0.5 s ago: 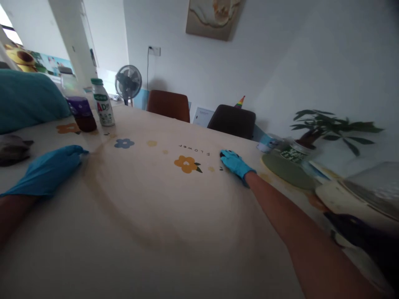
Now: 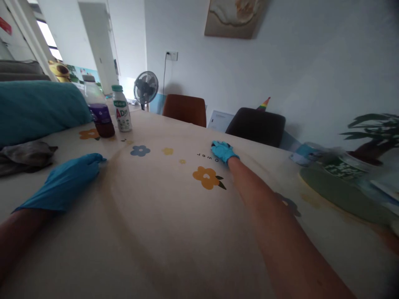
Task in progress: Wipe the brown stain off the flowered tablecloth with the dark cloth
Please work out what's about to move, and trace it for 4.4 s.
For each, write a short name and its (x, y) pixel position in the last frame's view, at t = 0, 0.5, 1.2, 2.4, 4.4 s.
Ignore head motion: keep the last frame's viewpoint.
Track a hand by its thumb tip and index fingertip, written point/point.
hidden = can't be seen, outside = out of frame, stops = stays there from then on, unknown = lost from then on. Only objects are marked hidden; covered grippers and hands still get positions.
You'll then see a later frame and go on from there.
dark cleaning cloth: (218, 146) (172, 139) (126, 153) (209, 252) hidden
left hand: (94, 171)/(100, 162) (99, 163)/(106, 164) (94, 159)/(102, 157) stops
right hand: (212, 147)/(210, 144) (165, 143)/(162, 138) (119, 161)/(111, 156) (220, 285)/(192, 272) unknown

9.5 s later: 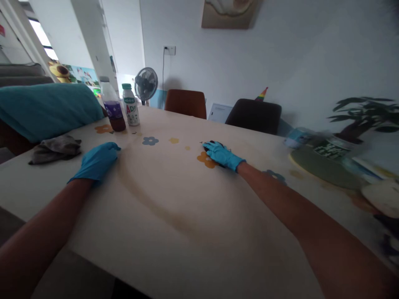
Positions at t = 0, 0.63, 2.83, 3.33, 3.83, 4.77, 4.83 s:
dark cleaning cloth: (211, 147) (200, 209) hidden (140, 139) (130, 152) (147, 187) (148, 187)
right hand: (204, 153)/(200, 148) (197, 231)/(180, 214) unknown

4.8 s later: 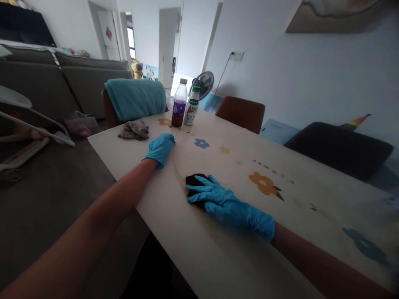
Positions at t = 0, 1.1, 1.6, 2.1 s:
dark cleaning cloth: (198, 189) hidden (228, 178) (223, 207)

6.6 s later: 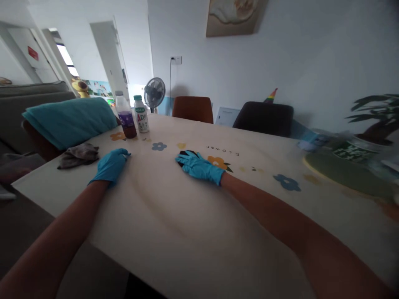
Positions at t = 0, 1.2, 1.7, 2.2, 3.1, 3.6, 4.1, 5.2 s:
dark cleaning cloth: (188, 158) (212, 158) (187, 142) (142, 164) (235, 227) (264, 237) (292, 264) (246, 147)
left hand: (122, 157)/(127, 154) (124, 156)/(126, 154) (123, 156)/(127, 154) (123, 156)/(127, 152) (121, 157)/(124, 154) (196, 159)/(194, 159) (288, 286)/(299, 280) (252, 147)/(249, 147)
right hand: (182, 168)/(175, 160) (208, 163)/(203, 156) (178, 146)/(176, 141) (138, 171)/(127, 169) (249, 249)/(236, 256) (341, 232)/(317, 216) unknown

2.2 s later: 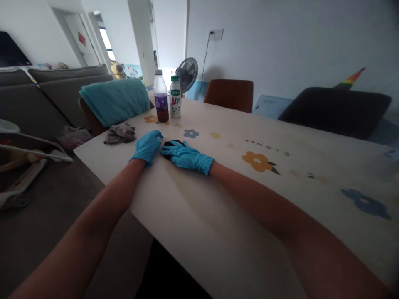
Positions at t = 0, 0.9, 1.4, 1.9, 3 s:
dark cleaning cloth: (173, 149) (284, 241) (331, 266) outside (300, 146)
left hand: (155, 140)/(159, 136) (154, 140)/(156, 138) (242, 153)/(235, 153) outside (309, 147)/(302, 148)
right hand: (169, 157)/(159, 153) (303, 272)/(282, 273) outside unknown

